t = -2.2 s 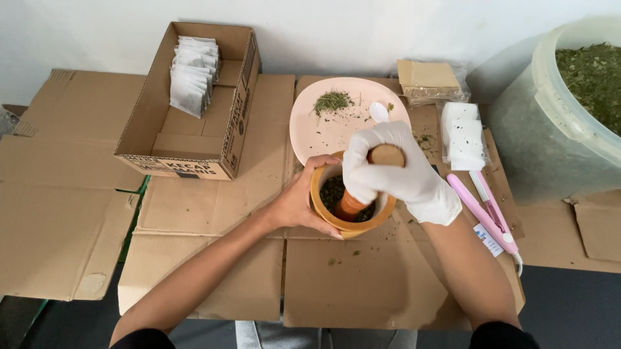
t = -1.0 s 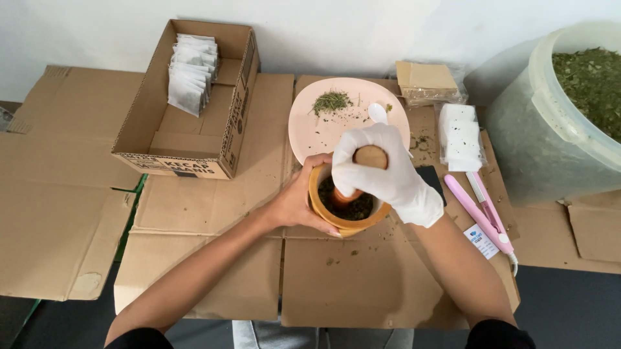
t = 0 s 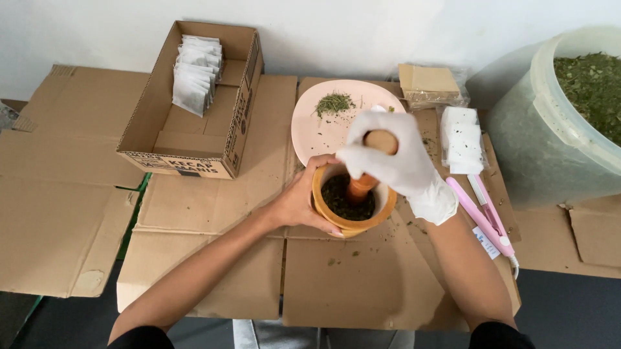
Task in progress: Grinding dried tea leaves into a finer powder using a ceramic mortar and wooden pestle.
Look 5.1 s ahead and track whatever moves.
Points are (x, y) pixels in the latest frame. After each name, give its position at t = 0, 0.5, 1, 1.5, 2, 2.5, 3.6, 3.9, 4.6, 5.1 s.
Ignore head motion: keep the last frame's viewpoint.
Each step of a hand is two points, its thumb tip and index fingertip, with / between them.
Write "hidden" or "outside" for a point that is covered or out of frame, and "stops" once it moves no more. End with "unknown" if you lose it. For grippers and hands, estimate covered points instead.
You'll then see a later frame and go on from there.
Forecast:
wooden pestle: (368, 170) (360, 178) (357, 183) (359, 178) (357, 184) (361, 180) (363, 180) (362, 171) stops
right hand: (342, 156)/(353, 162) (332, 188)/(349, 186) (329, 187)/(346, 188) (336, 160)/(346, 169) (329, 175)/(343, 184) (339, 163)/(354, 174) (332, 173)/(346, 180) (338, 148)/(349, 161) (343, 139)/(346, 154) (341, 145)/(348, 158)

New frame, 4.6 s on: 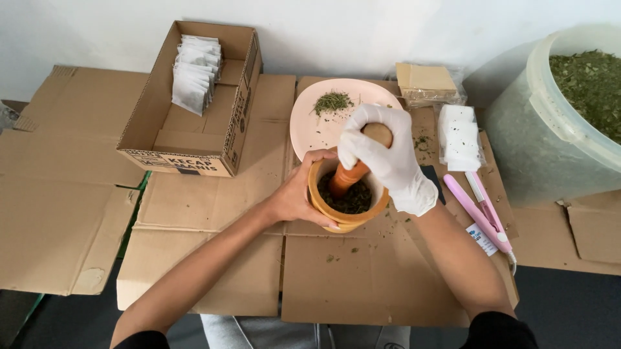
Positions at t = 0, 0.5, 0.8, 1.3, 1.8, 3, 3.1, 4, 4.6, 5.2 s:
wooden pestle: (356, 163) (359, 166) (357, 162) (358, 166) (377, 174) (356, 172) (368, 171) (354, 172) (357, 170) (357, 182)
right hand: (340, 133)/(344, 148) (338, 139)/(346, 152) (343, 128)/(349, 145) (334, 137)/(345, 153) (365, 141)/(370, 155) (341, 147)/(347, 158) (363, 134)/(367, 148) (331, 156)/(345, 174) (334, 155)/(350, 169) (327, 171)/(343, 184)

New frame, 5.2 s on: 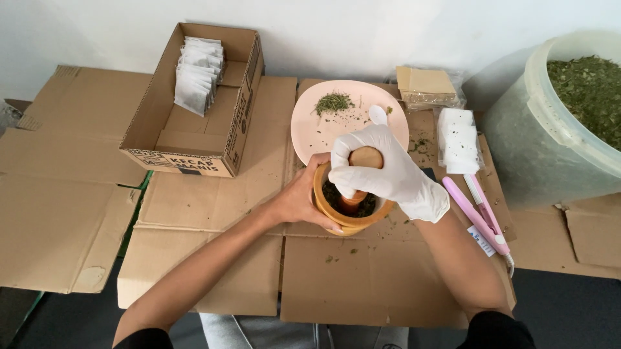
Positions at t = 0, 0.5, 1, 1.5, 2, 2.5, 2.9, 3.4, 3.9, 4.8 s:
wooden pestle: (357, 182) (351, 183) (356, 171) (353, 169) (356, 171) (362, 173) (361, 169) (359, 171) (380, 161) (361, 173)
right hand: (328, 171)/(344, 184) (329, 158)/(343, 175) (334, 149)/(347, 168) (334, 146)/(348, 165) (337, 148)/(352, 167) (352, 152)/(364, 170) (332, 156)/(352, 173) (334, 151)/(353, 170) (361, 138)/(371, 159) (336, 147)/(352, 169)

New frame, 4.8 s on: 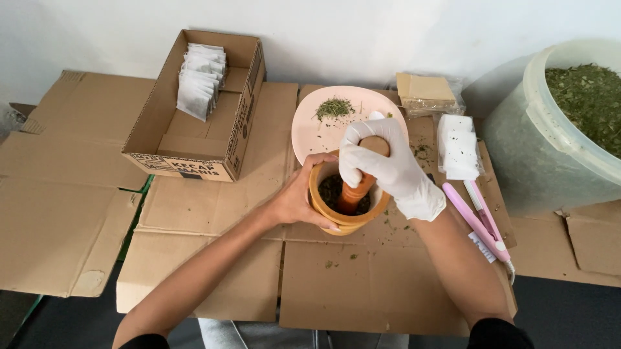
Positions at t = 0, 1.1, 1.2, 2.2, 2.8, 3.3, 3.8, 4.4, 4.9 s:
wooden pestle: (360, 178) (356, 180) (357, 178) (365, 166) (358, 185) (363, 174) (363, 173) (362, 170) (352, 171)
right hand: (335, 152)/(351, 174) (335, 158)/(353, 179) (339, 151)/(356, 173) (348, 132)/(359, 156) (327, 171)/(345, 183) (337, 143)/(355, 165) (338, 149)/(357, 170) (339, 138)/(353, 158) (343, 179)/(339, 169)

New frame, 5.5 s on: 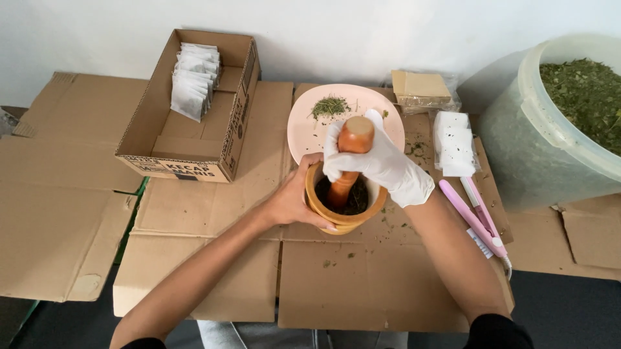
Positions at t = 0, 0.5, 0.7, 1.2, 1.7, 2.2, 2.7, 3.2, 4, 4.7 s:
wooden pestle: (347, 167) (366, 169) (361, 168) (351, 167) (348, 175) (355, 171) (351, 173) (346, 174) (368, 156) (370, 177)
right hand: (320, 166)/(331, 164) (345, 194)/(341, 157) (334, 171)/(344, 155) (321, 158)/(335, 160) (317, 169)/(329, 172) (326, 159)/(339, 162) (323, 158)/(336, 164) (320, 157)/(331, 164) (353, 131)/(363, 145) (332, 180)/(349, 180)

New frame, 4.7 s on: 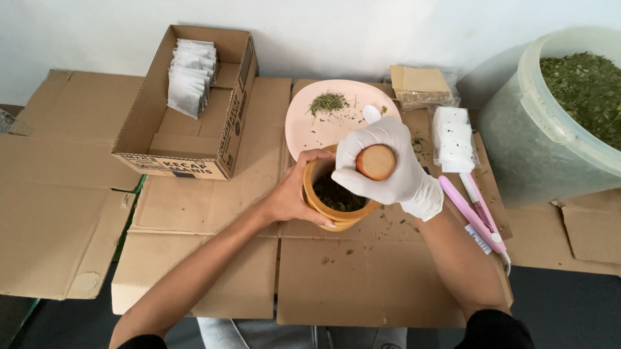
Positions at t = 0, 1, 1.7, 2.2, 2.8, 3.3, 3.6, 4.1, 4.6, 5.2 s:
wooden pestle: (367, 174) (333, 182) (353, 157) (351, 160) (359, 152) (348, 163) (348, 171) (348, 169) (363, 157) (351, 165)
right hand: (329, 177)/(346, 176) (299, 186)/(310, 178) (330, 137)/(342, 143) (321, 140)/(333, 146) (345, 120)/(355, 134) (330, 138)/(339, 149) (320, 161)/(333, 162) (318, 159)/(333, 167) (341, 144)/(345, 143) (321, 155)/(339, 164)

